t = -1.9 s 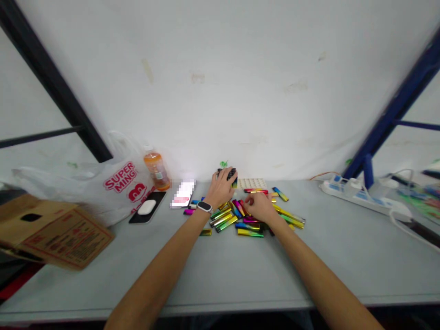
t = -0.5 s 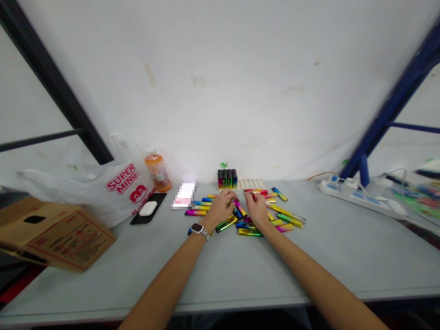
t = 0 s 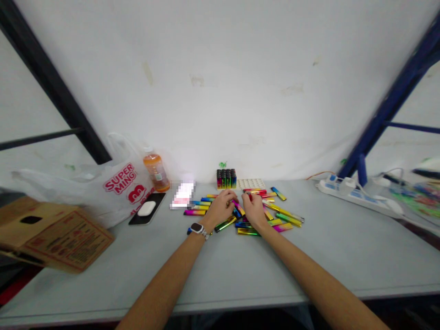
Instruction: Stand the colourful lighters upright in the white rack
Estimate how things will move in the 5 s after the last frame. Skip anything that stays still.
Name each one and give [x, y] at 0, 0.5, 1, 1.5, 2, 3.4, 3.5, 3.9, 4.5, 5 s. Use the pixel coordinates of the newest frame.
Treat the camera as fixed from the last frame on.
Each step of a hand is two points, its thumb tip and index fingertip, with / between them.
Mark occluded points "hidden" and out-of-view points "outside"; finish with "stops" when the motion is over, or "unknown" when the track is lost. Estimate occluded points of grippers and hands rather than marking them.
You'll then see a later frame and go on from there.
red and gold lighter: [249, 196] [246, 197] [248, 196] [239, 196] [243, 191] hidden hidden hidden [238, 174] [238, 174]
magenta and gold lighter: [239, 208] [239, 208] [239, 208] [239, 208] [239, 208] [239, 208] [239, 208] [239, 207] [244, 187] [251, 195]
left hand: [231, 203]/[239, 203] [232, 203]/[238, 204] [232, 203]/[239, 204] [237, 198]/[242, 194] [246, 191]/[245, 189] [241, 176]/[241, 171] [242, 176]/[241, 170] [240, 175]/[242, 168] [225, 192]/[229, 192] [229, 200]/[235, 201]

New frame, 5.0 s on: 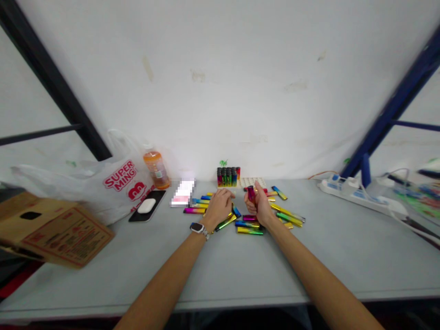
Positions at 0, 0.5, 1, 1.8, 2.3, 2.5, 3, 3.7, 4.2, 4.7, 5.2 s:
magenta and gold lighter: [252, 194] [252, 197] [251, 198] [250, 198] [248, 198] [245, 197] [243, 189] [240, 175] stops
left hand: [229, 198]/[235, 200] [231, 200]/[237, 201] [231, 200]/[237, 201] [232, 201]/[238, 202] [236, 199]/[241, 199] [241, 195]/[242, 192] [244, 182]/[243, 180] [242, 172]/[243, 170] [242, 171]/[242, 172] [242, 175]/[243, 175] [231, 185]/[235, 185]
right hand: [252, 184]/[249, 199] [253, 184]/[251, 202] [251, 186]/[248, 203] [251, 188]/[248, 203] [251, 186]/[244, 201] [246, 189]/[244, 198] [247, 190]/[248, 188] [252, 195]/[251, 186] [258, 190]/[257, 184] [255, 193]/[252, 190] [248, 192]/[248, 188]

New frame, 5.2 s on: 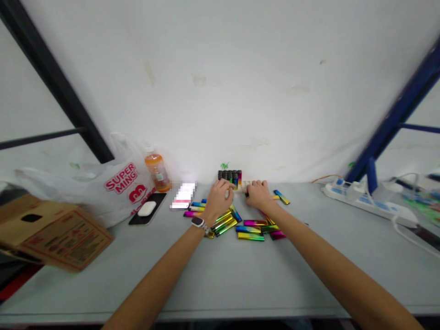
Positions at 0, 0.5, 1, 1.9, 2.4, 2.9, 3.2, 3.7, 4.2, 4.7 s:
red and gold lighter: [247, 192] [244, 188] [252, 200] [252, 201] [254, 202] [252, 203] [245, 203] [247, 186] [242, 181] [241, 181]
left hand: [232, 189]/[236, 189] [231, 202]/[236, 203] [235, 207]/[240, 208] [235, 208]/[240, 209] [235, 208]/[240, 209] [236, 207]/[240, 208] [239, 198]/[241, 195] [246, 181]/[248, 178] [241, 176]/[243, 176] [241, 175]/[243, 177]
right hand: [250, 196]/[250, 192] [245, 182]/[246, 182] [253, 187]/[245, 197] [254, 188]/[247, 203] [253, 194]/[251, 202] [254, 191]/[247, 204] [245, 193]/[244, 198] [254, 189]/[255, 185] [263, 185]/[264, 182] [266, 185]/[265, 183]

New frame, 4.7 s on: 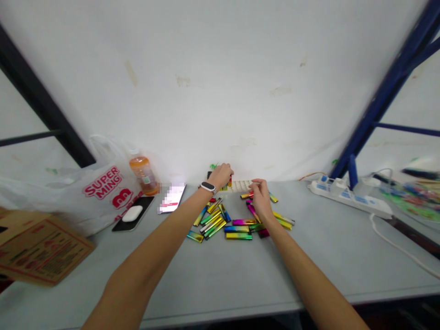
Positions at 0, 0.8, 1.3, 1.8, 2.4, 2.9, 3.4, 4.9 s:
red and gold lighter: [247, 196] [237, 196] [229, 192] [232, 198] [237, 198] [236, 199] [235, 200] [227, 199]
left hand: [230, 175]/[231, 178] [218, 197]/[223, 197] [213, 202]/[218, 202] [217, 205]/[222, 206] [218, 205]/[222, 207] [218, 206]/[223, 208] [218, 206]/[222, 208] [230, 196]/[230, 194]
right hand: [253, 185]/[252, 182] [242, 198]/[241, 197] [234, 193]/[241, 193] [229, 203]/[231, 202] [236, 196]/[238, 207] [232, 194]/[235, 207] [230, 194]/[233, 208] [233, 194]/[232, 199]

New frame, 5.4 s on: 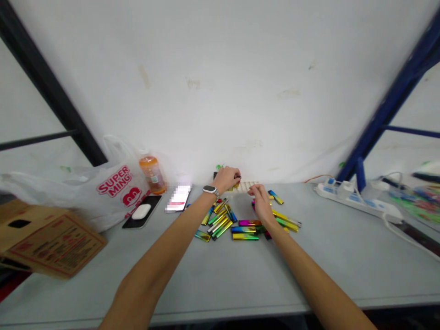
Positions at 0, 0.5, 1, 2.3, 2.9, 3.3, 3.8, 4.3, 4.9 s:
magenta and gold lighter: [248, 223] [248, 223] [248, 223] [244, 196] stops
left hand: [240, 179]/[240, 179] [240, 180]/[239, 180] [237, 184]/[241, 177] [229, 197]/[233, 197] [236, 209]/[238, 211] stops
right hand: [254, 187]/[251, 190] [253, 188]/[249, 194] [247, 202]/[244, 203] [241, 196]/[241, 196] [239, 195]/[243, 206] stops

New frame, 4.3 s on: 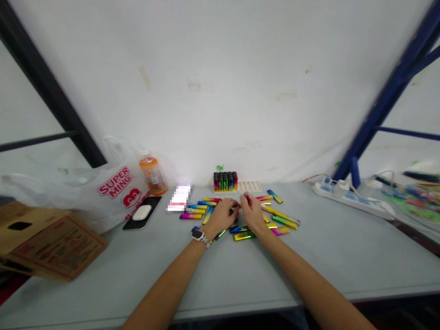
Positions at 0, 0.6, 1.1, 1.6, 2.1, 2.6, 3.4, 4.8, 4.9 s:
magenta and gold lighter: [247, 197] [246, 197] [239, 198] [244, 191] [238, 182] stops
left hand: [237, 209]/[239, 209] [238, 208]/[240, 209] [243, 197]/[242, 195] [245, 187]/[243, 185] [241, 180]/[242, 179] [239, 180]/[240, 180] [236, 180]/[237, 180] [254, 207]/[255, 199] [250, 205]/[252, 198]

